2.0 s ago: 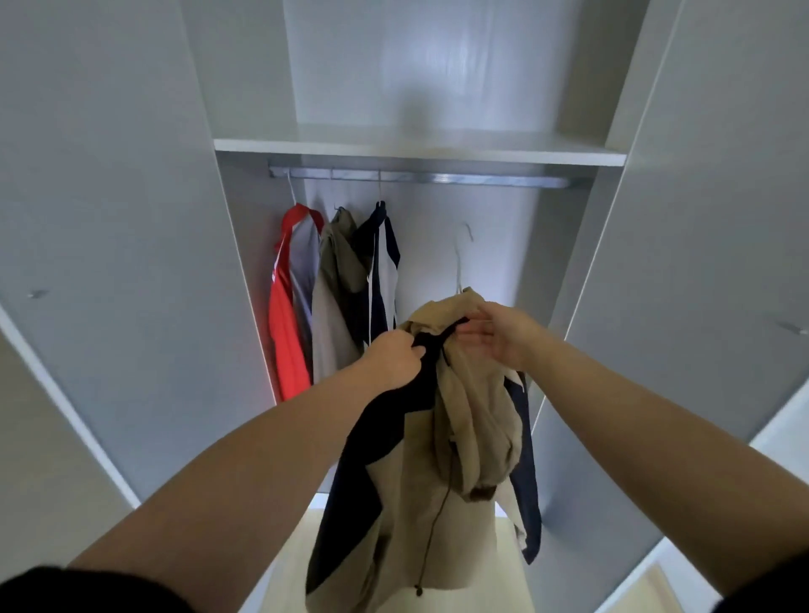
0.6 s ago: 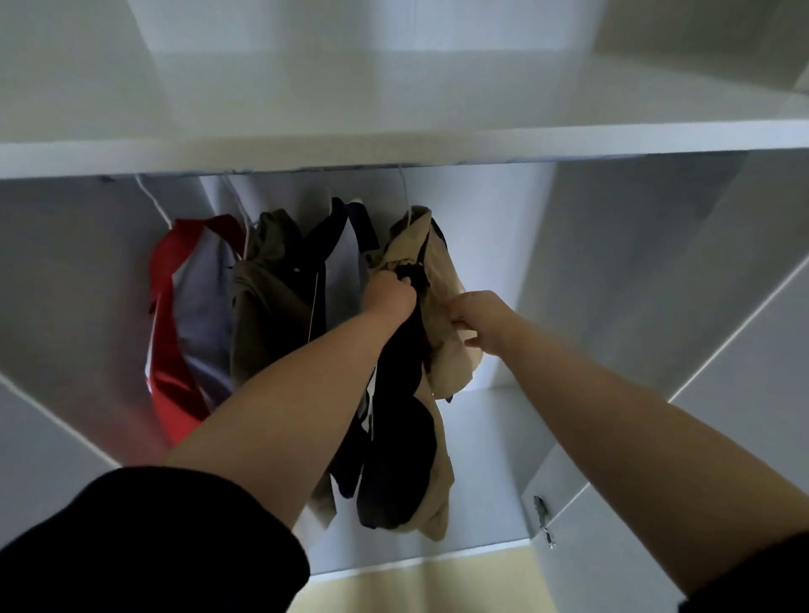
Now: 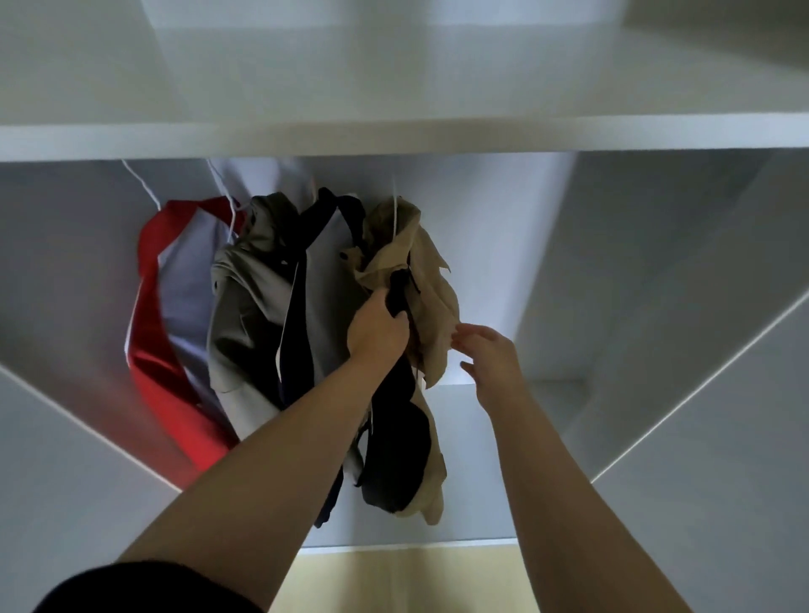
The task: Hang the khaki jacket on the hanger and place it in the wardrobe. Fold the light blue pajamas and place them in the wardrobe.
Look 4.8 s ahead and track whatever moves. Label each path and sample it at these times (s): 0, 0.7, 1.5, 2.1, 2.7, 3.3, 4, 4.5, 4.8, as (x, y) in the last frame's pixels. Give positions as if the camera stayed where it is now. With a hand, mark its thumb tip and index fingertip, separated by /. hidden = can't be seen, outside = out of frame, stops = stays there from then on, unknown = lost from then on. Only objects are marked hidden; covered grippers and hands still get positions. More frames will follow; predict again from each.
khaki and black jacket on a hanger: (404, 360) (412, 430) (412, 430) hidden hidden hidden hidden hidden hidden
left hand: (402, 310)/(393, 291) (564, 464)/(565, 376) unknown
right hand: (459, 340)/(452, 329) (661, 476)/(688, 419) unknown

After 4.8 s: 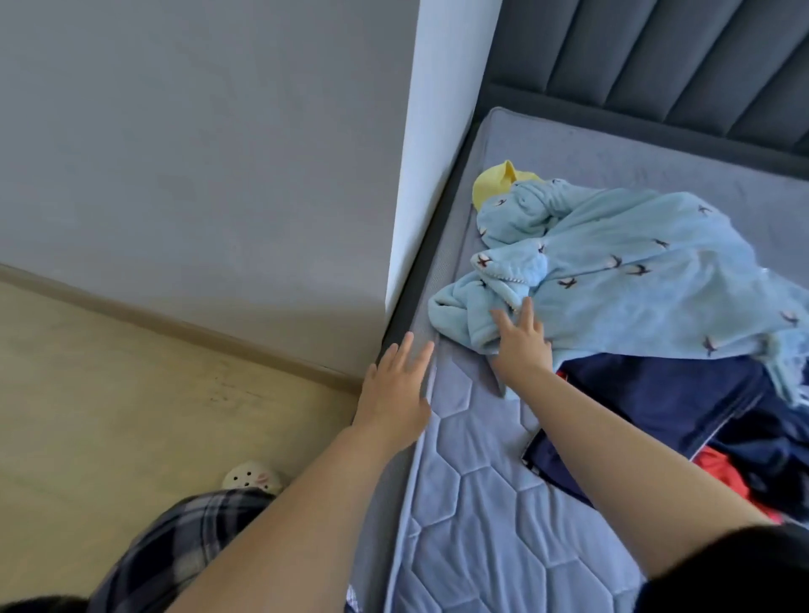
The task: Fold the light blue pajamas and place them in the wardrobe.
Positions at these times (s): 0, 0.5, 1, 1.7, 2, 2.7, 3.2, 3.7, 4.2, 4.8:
light blue fleece pajama top: (626, 281) (631, 311) (640, 304) (593, 304) (541, 341) (530, 340) (545, 351) (542, 357) (548, 346) (552, 354)
left hand: (418, 393)/(426, 336) (420, 337)/(431, 356) (411, 379)/(430, 384) (365, 323)/(354, 299) (327, 335)/(340, 326) (314, 338)/(305, 357) (359, 353)/(349, 376) (352, 347)/(342, 361) (337, 331)/(332, 360) (364, 353)/(368, 346)
right hand: (497, 353)/(498, 312) (459, 436)/(458, 438) (466, 394)/(480, 303) (384, 275)/(399, 288) (384, 305)/(372, 318) (384, 344)/(393, 344) (428, 384)/(423, 386) (425, 464)/(436, 447) (514, 398)/(517, 394) (518, 384)/(507, 373)

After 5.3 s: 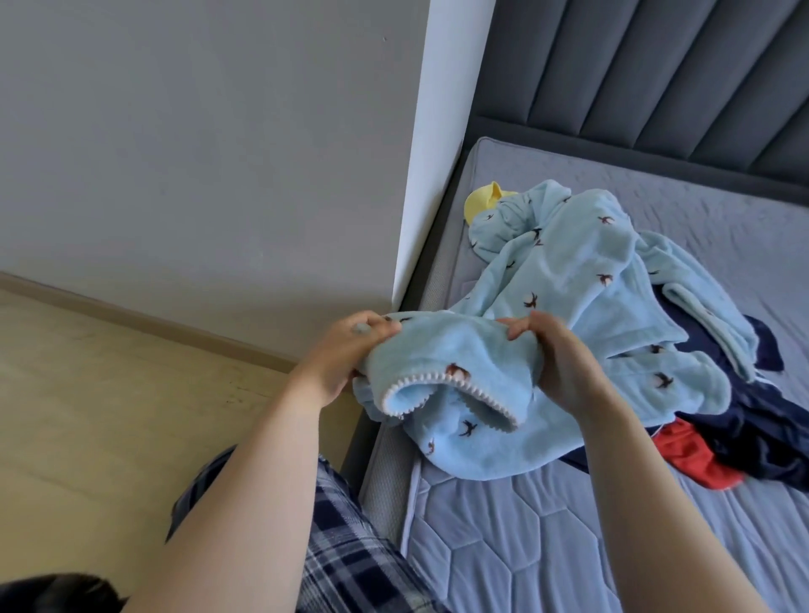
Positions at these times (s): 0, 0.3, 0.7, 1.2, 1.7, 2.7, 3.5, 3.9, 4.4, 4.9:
light blue fleece pajama top: (544, 341) (550, 335) (451, 262) outside outside (38, 58) (142, 162) (117, 134) (155, 178) (203, 50)
left hand: (405, 325)/(394, 346) (389, 362)/(370, 339) outside/(171, 9) unknown
right hand: (515, 324)/(506, 341) (500, 352)/(503, 331) outside unknown

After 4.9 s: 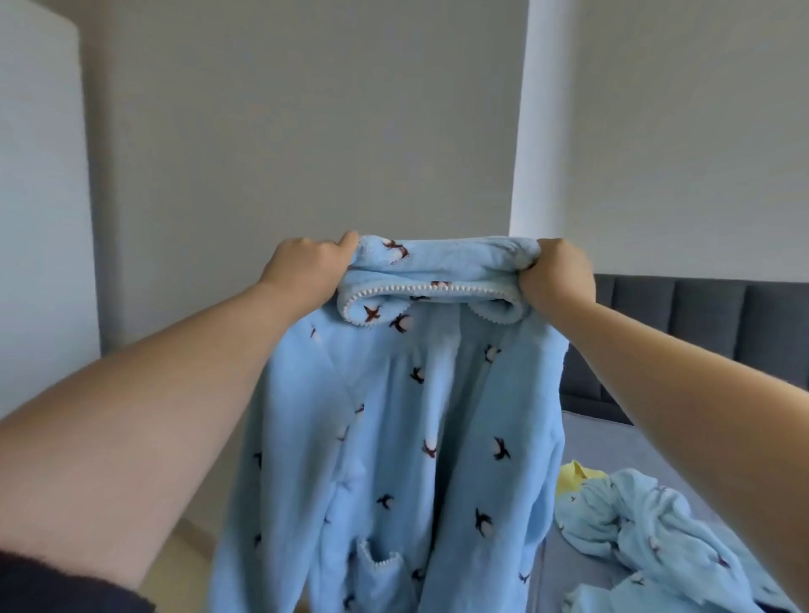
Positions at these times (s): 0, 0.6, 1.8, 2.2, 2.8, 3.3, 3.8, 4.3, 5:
light blue fleece pajama top: (404, 455) (688, 496) outside outside outside outside outside outside outside
left hand: (321, 262)/(334, 246) (542, 169)/(556, 147) outside outside outside outside outside outside outside
right hand: (535, 268)/(527, 275) outside outside outside outside outside outside outside outside

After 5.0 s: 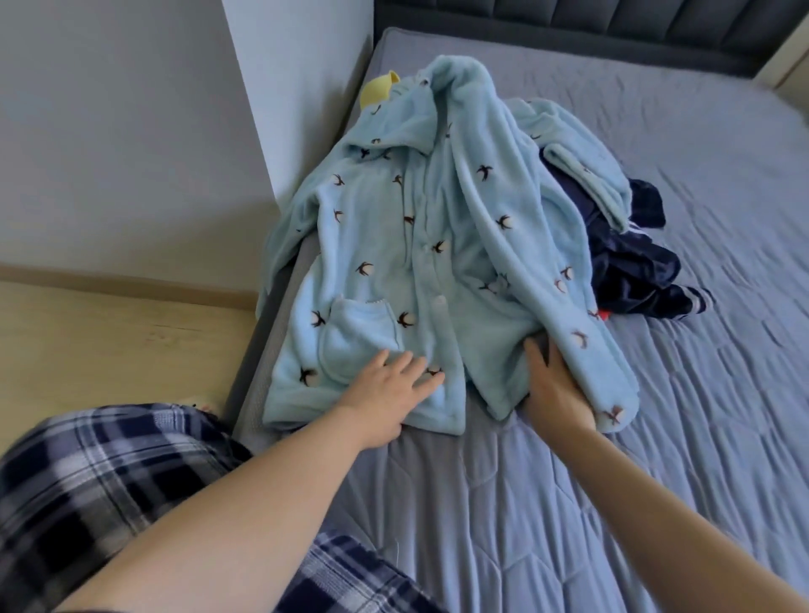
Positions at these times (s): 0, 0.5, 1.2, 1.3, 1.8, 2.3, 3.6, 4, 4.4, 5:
left hand: (400, 412)/(441, 362) (395, 366)/(409, 351) (407, 377)/(428, 362) (411, 385)/(429, 370) (443, 365)/(444, 394) (396, 325)/(410, 328) (354, 338)/(353, 344) (361, 328)/(361, 326) (341, 320)/(353, 326) (339, 304)/(330, 320)

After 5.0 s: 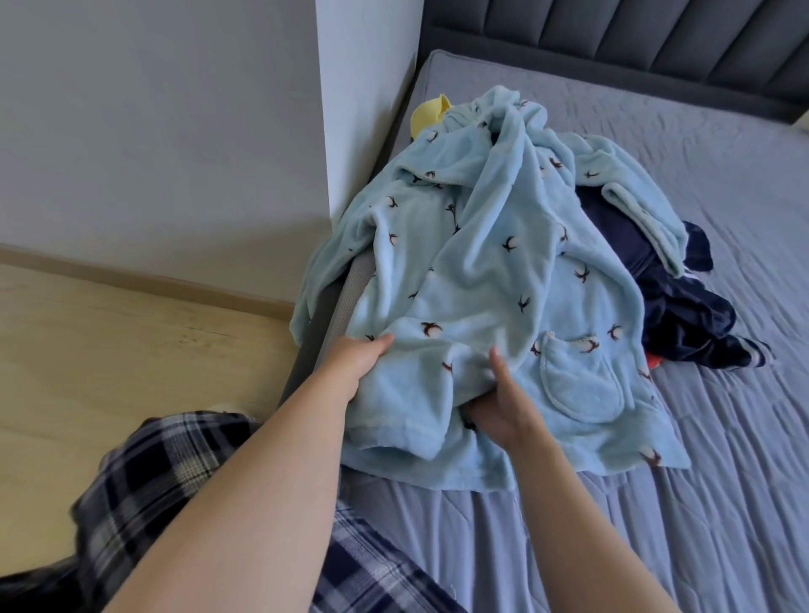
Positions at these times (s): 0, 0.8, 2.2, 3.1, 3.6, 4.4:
light blue fleece pajama top: (487, 297) (485, 300) (480, 298) (499, 299) (502, 287) (494, 289)
left hand: (397, 333)/(382, 346) (395, 364)/(380, 368) (390, 334)/(371, 351) (474, 314)/(485, 272) (469, 305)/(465, 273) (427, 320)/(420, 318)
right hand: (481, 346)/(453, 353) (446, 373)/(455, 389) (490, 347)/(513, 342) (561, 184)/(555, 194) (579, 195)/(601, 187) (492, 237)/(506, 204)

